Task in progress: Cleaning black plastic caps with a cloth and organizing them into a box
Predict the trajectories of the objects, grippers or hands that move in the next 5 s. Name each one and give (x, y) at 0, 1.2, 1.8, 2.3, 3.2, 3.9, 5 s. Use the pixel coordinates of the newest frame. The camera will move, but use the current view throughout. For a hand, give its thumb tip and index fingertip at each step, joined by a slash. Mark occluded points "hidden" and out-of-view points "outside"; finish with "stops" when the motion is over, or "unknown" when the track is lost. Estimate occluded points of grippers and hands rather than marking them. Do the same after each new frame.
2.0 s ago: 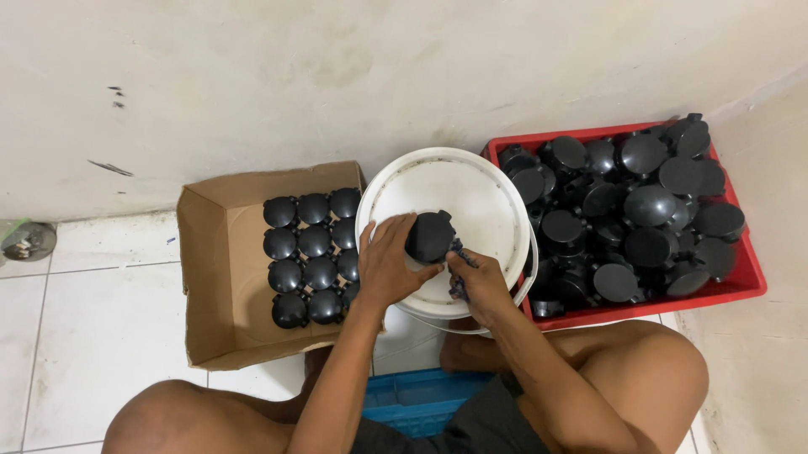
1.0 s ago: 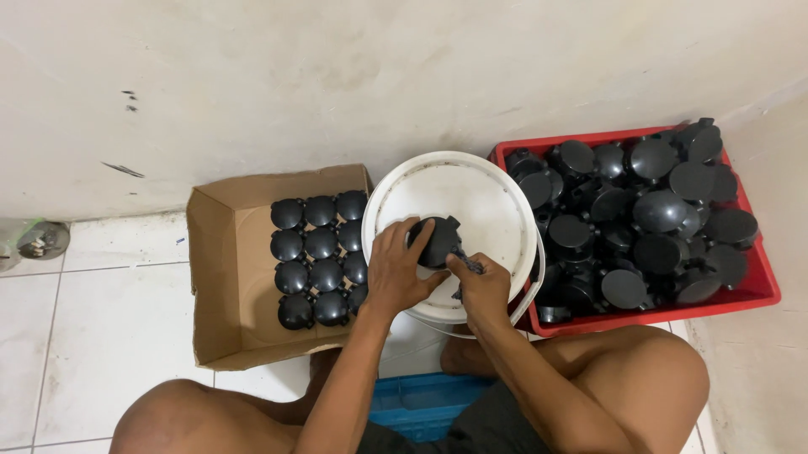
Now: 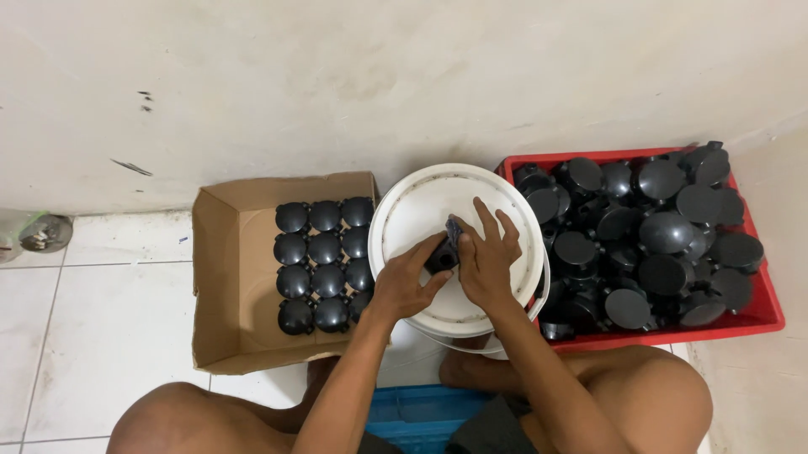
dark blue patterned cloth: (456, 235) (470, 266) (475, 272) (461, 270) (479, 268) (478, 231) (470, 242)
left hand: (448, 273)/(444, 234) (447, 274)/(451, 241) (451, 269)/(459, 244) (446, 268)/(448, 240) (451, 273)/(449, 247) (449, 268)/(446, 247) (448, 262)/(434, 240)
right hand: (468, 235)/(454, 218) (472, 273)/(476, 222) (474, 256)/(489, 241) (470, 263)/(473, 246) (473, 262)/(475, 229) (456, 265)/(464, 228) (492, 257)/(477, 224)

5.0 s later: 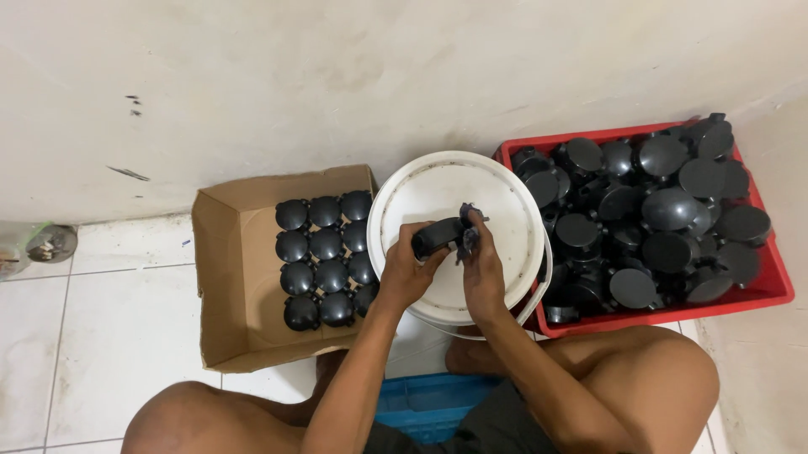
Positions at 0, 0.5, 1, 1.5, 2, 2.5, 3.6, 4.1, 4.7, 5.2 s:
black round plastic cap: (437, 236) (436, 232) (443, 239) (446, 242) (443, 236) (447, 239) (450, 243) (447, 240) (449, 240) (453, 227)
dark blue patterned cloth: (468, 230) (450, 252) (499, 255) (468, 235) (450, 227) (451, 230) (452, 230) (453, 225) (455, 226) (497, 232)
left hand: (447, 251)/(431, 230) (440, 245)/(422, 226) (449, 239)/(422, 204) (467, 270)/(435, 210) (439, 267)/(419, 208) (433, 264)/(419, 202) (437, 265)/(420, 203) (433, 264)/(421, 203) (435, 265)/(429, 205) (463, 248)/(445, 204)
right hand: (491, 243)/(474, 211) (465, 239)/(433, 237) (507, 246)/(514, 214) (467, 254)/(468, 243) (431, 285)/(429, 242) (430, 281)/(429, 243) (428, 289)/(430, 248) (433, 280)/(434, 241) (433, 280)/(435, 240) (500, 278)/(500, 238)

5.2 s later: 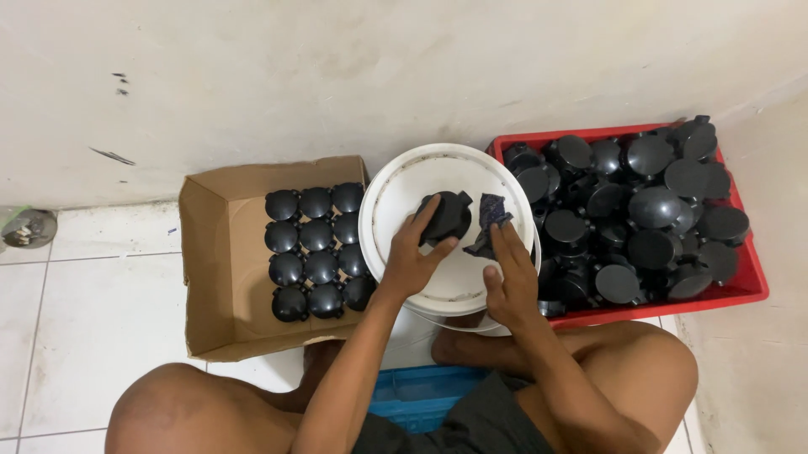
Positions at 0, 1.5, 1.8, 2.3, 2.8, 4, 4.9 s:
black round plastic cap: (446, 217) (438, 219) (441, 214) (347, 165) (236, 212) (242, 204) (243, 211)
dark blue patterned cloth: (489, 224) (466, 210) stops
left hand: (455, 238)/(438, 194) (401, 211)/(453, 226) (401, 206)/(449, 219) (311, 163)/(318, 144) (220, 219)/(223, 215) (242, 215)/(235, 214) (250, 243)/(240, 233)
right hand: (491, 268)/(492, 229) (485, 226)/(495, 200) (458, 229)/(466, 206) (370, 180)/(386, 159) (258, 215)/(269, 198) (249, 224)/(249, 207) (252, 228)/(254, 211)

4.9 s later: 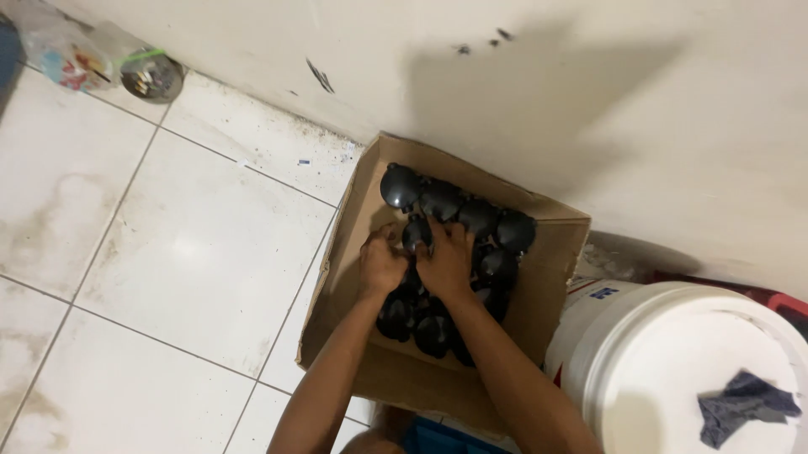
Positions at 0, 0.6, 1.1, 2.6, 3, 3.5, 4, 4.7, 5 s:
left hand: (405, 250)/(394, 226) (476, 310)/(464, 255) outside outside outside outside outside outside outside/(736, 402)
right hand: (422, 241)/(429, 216) (540, 312)/(547, 276) outside outside outside outside outside outside outside/(765, 425)

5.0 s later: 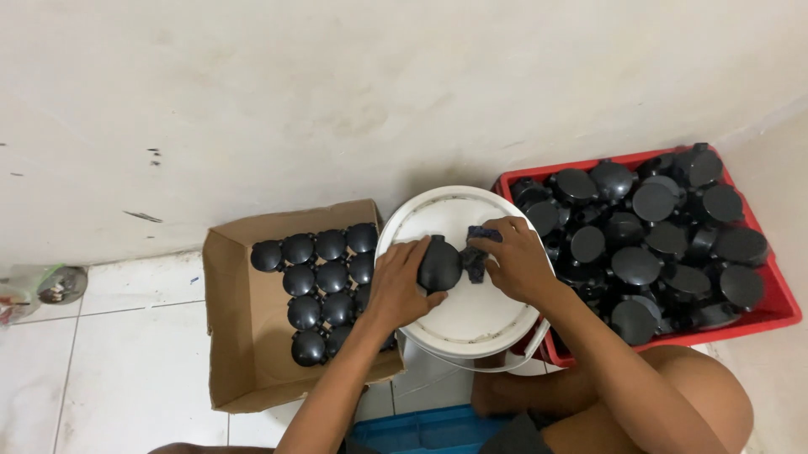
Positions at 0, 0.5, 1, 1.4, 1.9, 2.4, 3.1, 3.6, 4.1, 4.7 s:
dark blue patterned cloth: (477, 251) (495, 233) (451, 275) (447, 273) (450, 265) (448, 270) (447, 262) (457, 270) (450, 258) (452, 262)
left hand: (445, 294)/(426, 237) (450, 302)/(437, 239) (436, 301)/(432, 234) (440, 295)/(427, 234) (440, 296)/(426, 234) (434, 283)/(429, 239) (427, 285)/(423, 236) (420, 284)/(422, 232) (445, 296)/(422, 233) (449, 304)/(440, 245)
right hand: (489, 260)/(473, 242) (527, 232)/(522, 234) (473, 280)/(447, 269) (435, 324)/(427, 288) (430, 319)/(427, 274) (431, 325)/(428, 282) (421, 310)/(420, 273) (436, 316)/(438, 271) (457, 260)/(457, 241) (442, 261)/(449, 248)

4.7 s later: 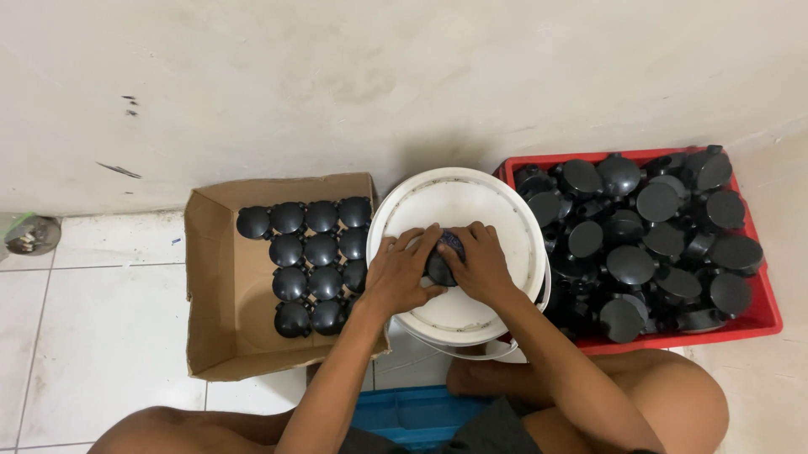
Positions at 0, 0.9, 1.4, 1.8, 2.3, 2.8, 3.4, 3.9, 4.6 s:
dark blue patterned cloth: (451, 247) (456, 239) (460, 239) (480, 257) (476, 277) (480, 270) (465, 250) (482, 252) (467, 252)
right hand: (441, 246)/(449, 233) (457, 262)/(461, 229) (458, 259)/(461, 227) (477, 266)/(483, 244) (474, 261)/(472, 235) (465, 273)/(475, 256) (462, 265)/(460, 243) (487, 259)/(485, 233) (469, 268)/(469, 242)

